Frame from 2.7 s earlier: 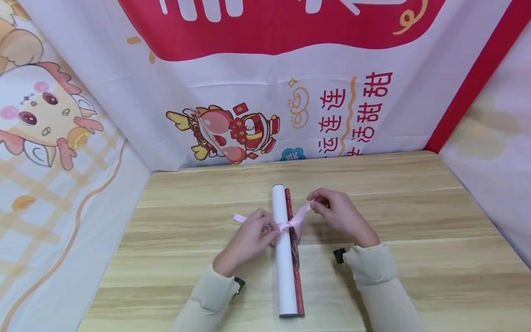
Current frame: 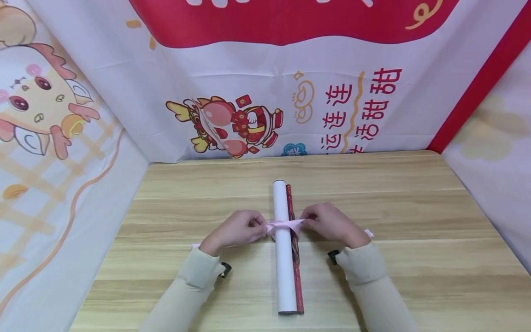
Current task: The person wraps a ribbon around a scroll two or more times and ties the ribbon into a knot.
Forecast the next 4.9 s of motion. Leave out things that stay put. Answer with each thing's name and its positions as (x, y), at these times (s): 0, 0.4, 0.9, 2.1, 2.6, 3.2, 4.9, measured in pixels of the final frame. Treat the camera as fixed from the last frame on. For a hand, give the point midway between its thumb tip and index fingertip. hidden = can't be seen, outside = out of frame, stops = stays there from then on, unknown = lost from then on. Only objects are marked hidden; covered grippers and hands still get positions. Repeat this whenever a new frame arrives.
left hand: (263, 231) (252, 234) (244, 236) (247, 247) (249, 272) (284, 216) (277, 208)
right hand: (297, 223) (309, 221) (319, 224) (305, 221) (303, 228) (304, 226) (364, 237)

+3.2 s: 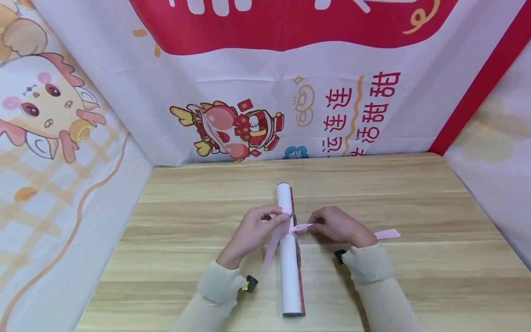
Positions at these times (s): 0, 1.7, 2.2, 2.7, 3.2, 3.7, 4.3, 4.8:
left hand: (285, 217) (278, 210) (279, 214) (277, 214) (277, 214) (273, 218) stops
right hand: (305, 228) (365, 239) (333, 212) (273, 204) (315, 221) (277, 292) (252, 299) (283, 274)

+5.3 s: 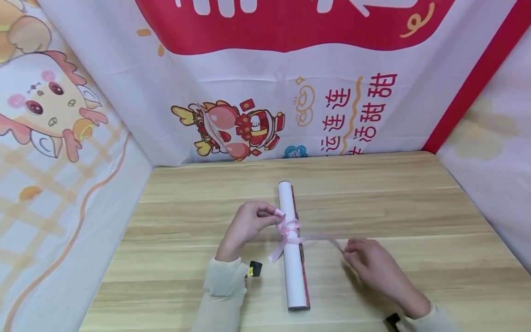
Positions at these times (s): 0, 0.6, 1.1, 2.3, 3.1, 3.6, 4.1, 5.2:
right hand: (337, 251) (298, 243) (311, 236) (290, 220) (287, 219) (285, 218) (286, 220) (294, 218)

